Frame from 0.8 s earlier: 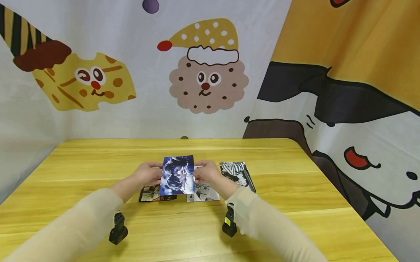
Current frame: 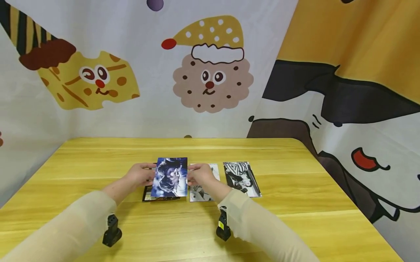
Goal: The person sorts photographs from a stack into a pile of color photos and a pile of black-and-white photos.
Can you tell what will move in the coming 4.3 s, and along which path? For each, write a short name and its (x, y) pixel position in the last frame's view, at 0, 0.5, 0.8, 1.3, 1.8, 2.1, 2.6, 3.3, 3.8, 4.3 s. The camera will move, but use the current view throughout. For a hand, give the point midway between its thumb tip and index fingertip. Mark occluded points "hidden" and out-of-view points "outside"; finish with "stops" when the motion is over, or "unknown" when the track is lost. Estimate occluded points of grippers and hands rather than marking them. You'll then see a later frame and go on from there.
black-and-white portrait of a woman on white background: (205, 182) (205, 182) (205, 182) (205, 182) (205, 182) (205, 182) (205, 182) (206, 176) (208, 174) (209, 172)
left hand: (155, 172) (152, 172) (148, 170) (167, 171) (183, 173) (189, 176) (191, 177) (190, 171) (193, 171) (195, 167)
right hand: (187, 172) (184, 173) (187, 173) (202, 171) (216, 168) (221, 169) (220, 170) (221, 167) (222, 167) (224, 166)

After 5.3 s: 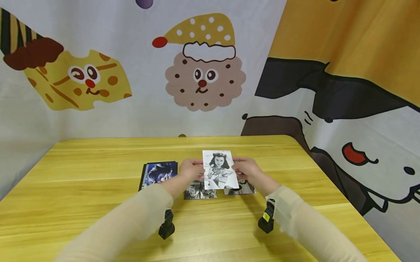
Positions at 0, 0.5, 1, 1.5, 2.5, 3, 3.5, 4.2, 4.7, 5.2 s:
black-and-white portrait of a woman on white background: (219, 170) (228, 169) (233, 171) (236, 176) stops
black-and-white photo with fan-like sail shape: (199, 181) (199, 181) (199, 181) (199, 181) (199, 181) (199, 181) (200, 180) (201, 172) (204, 171) (210, 169)
left hand: (204, 166) (214, 167) (218, 168) (222, 168) (188, 164) (183, 171) (183, 171) (187, 167) (189, 165) (196, 164)
right hand: (233, 163) (242, 162) (246, 164) (249, 166) (224, 167) (216, 170) (216, 169) (214, 167) (217, 164) (224, 163)

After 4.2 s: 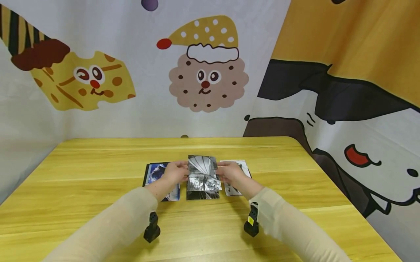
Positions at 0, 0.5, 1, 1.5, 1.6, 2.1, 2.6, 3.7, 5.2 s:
black-and-white photo with fan-like sail shape: (204, 172) (207, 171) (213, 170) (220, 169) (222, 169) (231, 171) (238, 175) (236, 179) (236, 179)
left hand: (189, 168) (192, 165) (199, 165) (206, 164) (208, 164) (217, 166) (224, 170) (193, 166) (188, 166)
right hand: (216, 167) (219, 165) (227, 164) (234, 163) (235, 163) (243, 165) (250, 168) (230, 168) (217, 169)

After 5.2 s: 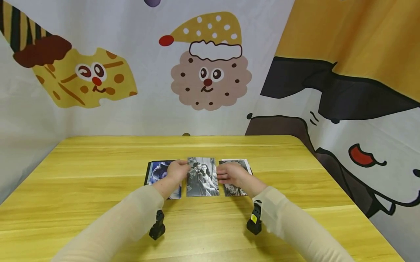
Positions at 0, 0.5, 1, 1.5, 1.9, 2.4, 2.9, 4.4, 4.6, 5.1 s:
black-and-white photo of a couple: (203, 177) (203, 175) (208, 171) (212, 169) (218, 167) (230, 169) (238, 173) (236, 177) stops
left hand: (190, 165) (189, 164) (192, 163) (197, 160) (202, 159) (215, 161) (223, 165) (187, 164) stops
right hand: (218, 168) (219, 166) (220, 164) (225, 163) (231, 163) (243, 164) (251, 168) (226, 166) (221, 167) (217, 168)

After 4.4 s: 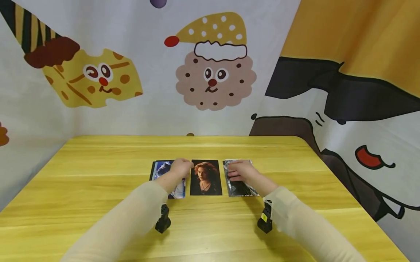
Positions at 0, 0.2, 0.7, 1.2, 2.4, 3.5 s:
dark color portrait of a red-haired woman: (205, 177) (205, 177) (206, 177) (208, 173) (200, 167) (178, 170)
left hand: (191, 164) (191, 166) (191, 165) (198, 163) (186, 159) (162, 163)
right hand: (230, 166) (225, 167) (221, 169) (222, 166) (214, 159) (193, 165)

